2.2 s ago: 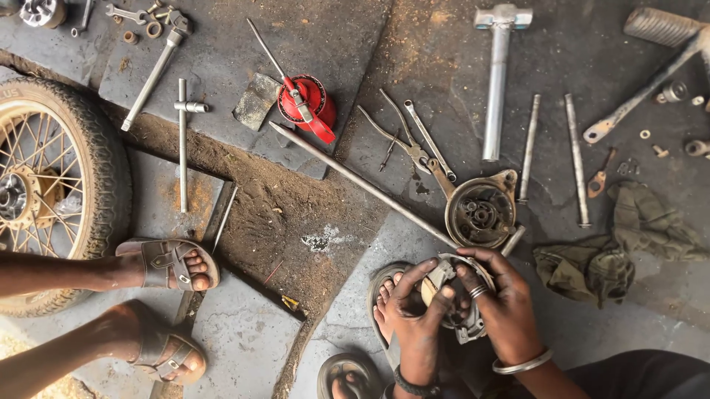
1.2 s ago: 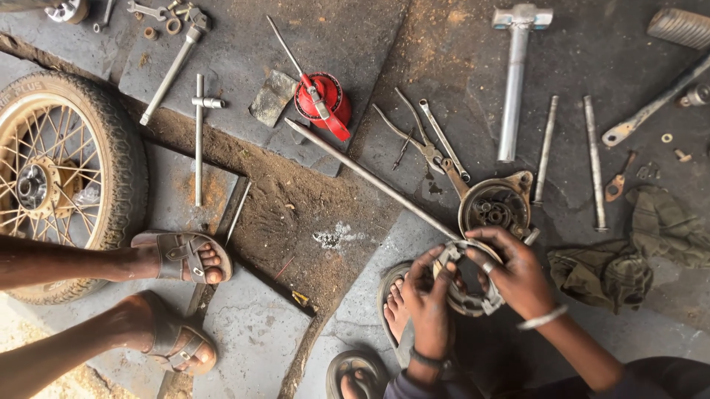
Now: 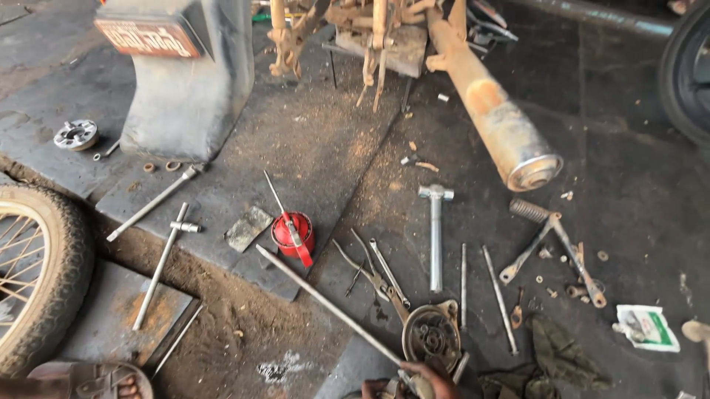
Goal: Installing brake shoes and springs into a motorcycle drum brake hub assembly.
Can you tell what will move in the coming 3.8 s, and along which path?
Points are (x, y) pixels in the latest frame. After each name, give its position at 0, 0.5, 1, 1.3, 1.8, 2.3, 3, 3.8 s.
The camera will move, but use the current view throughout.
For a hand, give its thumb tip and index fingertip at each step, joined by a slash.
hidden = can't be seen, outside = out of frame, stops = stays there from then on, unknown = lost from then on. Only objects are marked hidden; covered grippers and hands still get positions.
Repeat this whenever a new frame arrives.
pair of curved metal brake shoes with springs: (408, 387) (411, 384) (414, 380) (416, 377) (409, 390) outside outside outside

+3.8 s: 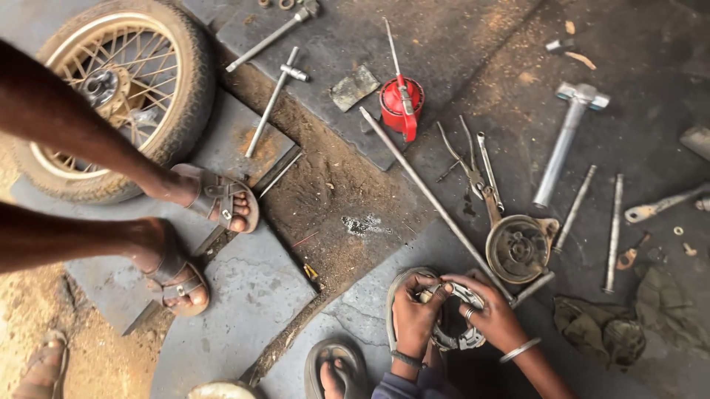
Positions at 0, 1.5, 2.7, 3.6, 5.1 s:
pair of curved metal brake shoes with springs: (453, 314) (454, 331) (442, 307) (440, 294) (426, 308)
left hand: (449, 289)/(436, 286) (436, 310)/(431, 296) (421, 280)/(428, 282) (415, 277)/(424, 281) (434, 292)/(426, 284)
right hand: (462, 312)/(445, 278) (456, 322)/(433, 296) (482, 321)/(482, 297) (456, 295)/(462, 290) (446, 320)/(442, 289)

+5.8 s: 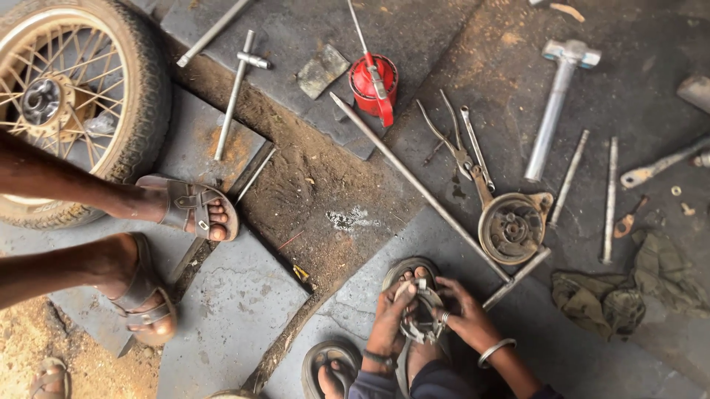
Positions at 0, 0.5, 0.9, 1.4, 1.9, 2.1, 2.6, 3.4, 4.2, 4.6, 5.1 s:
pair of curved metal brake shoes with springs: (424, 310) (437, 304) (446, 298) (476, 294) (474, 286) (476, 284) (480, 282) (485, 271) (483, 276) stops
left hand: (415, 288)/(417, 284) (431, 290)/(427, 282) (437, 286)/(430, 271) (469, 275)/(456, 258) (451, 263)/(449, 255) (449, 260)/(452, 256) (466, 263)/(454, 255) (482, 251)/(461, 242) (480, 260)/(457, 241) (475, 271)/(463, 241) (471, 263)/(454, 237)
right hand: (430, 314)/(436, 277) (458, 303)/(459, 283) (459, 294)/(458, 273) (483, 280)/(477, 273) (508, 261)/(501, 267) (511, 260)/(492, 258) (509, 254)/(478, 251) (520, 225)/(495, 237) (512, 225)/(492, 242) stops

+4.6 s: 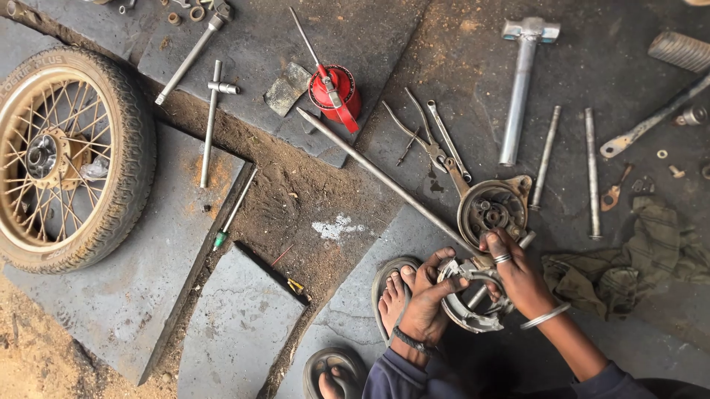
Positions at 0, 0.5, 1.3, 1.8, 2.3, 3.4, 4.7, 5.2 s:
left hand: (466, 283)/(453, 251) (460, 274)/(442, 248) (459, 269)/(450, 243) (455, 268)/(457, 252) (456, 269)/(445, 245) (455, 271)/(434, 250) (454, 276)/(439, 253) (434, 267)/(461, 287)
right hand: (493, 235)/(482, 252) (498, 232)/(482, 251) (470, 274)/(466, 256) (476, 271)/(461, 252) (483, 269)/(476, 244) (482, 269)/(480, 250) (485, 263)/(490, 247) (487, 280)/(468, 260)

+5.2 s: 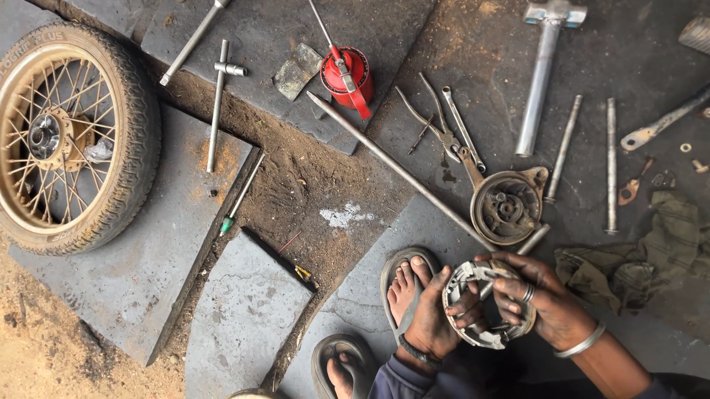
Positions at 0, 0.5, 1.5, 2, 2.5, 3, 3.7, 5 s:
pair of curved metal brake shoes with springs: (488, 304) (490, 301) (486, 296) (494, 308) (490, 303) (486, 299) (485, 301) (478, 333)
left hand: (445, 265)/(474, 288) (456, 268)/(469, 289) (471, 281)/(473, 280) (472, 288)/(480, 285) (468, 274)/(480, 274) (468, 272)/(476, 269) (471, 274)/(477, 274) (424, 291)/(456, 304)
right hand: (501, 281)/(481, 259) (487, 287)/(480, 268) (502, 285)/(493, 264) (515, 282)/(488, 266) (508, 275)/(494, 267) (509, 266)/(490, 265) (505, 267)/(490, 263) (487, 315)/(474, 302)

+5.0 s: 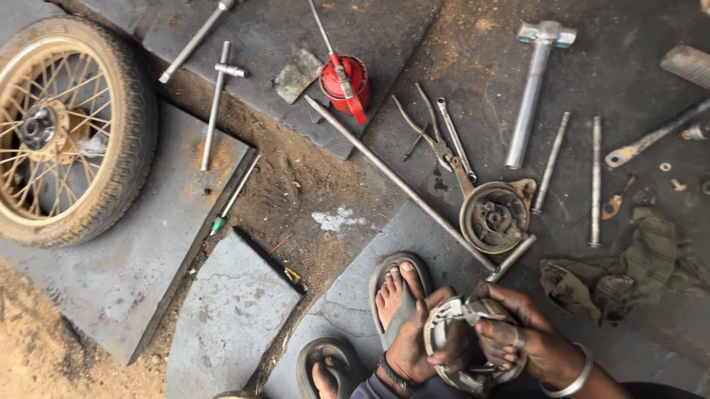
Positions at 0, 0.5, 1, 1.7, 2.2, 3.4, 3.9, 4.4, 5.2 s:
pair of curved metal brake shoes with springs: (475, 341) (466, 320) (432, 306) (440, 309) (443, 319) (458, 323) (461, 329) (460, 326) (465, 320)
left hand: (421, 298)/(454, 312) (427, 295)/(436, 301) (412, 292)/(399, 278) (429, 291)/(410, 278) (422, 302)/(412, 296) (450, 306)/(447, 317) (457, 317)/(445, 316) (454, 313)/(448, 305) (452, 299)/(451, 292)
right hand: (484, 323)/(472, 310) (461, 309)/(471, 309) (430, 302)/(441, 299) (439, 303)/(458, 298) (451, 303)/(456, 309) (456, 302)/(457, 304) (471, 303)/(470, 318) (474, 291)/(466, 304) (481, 294)/(470, 298)

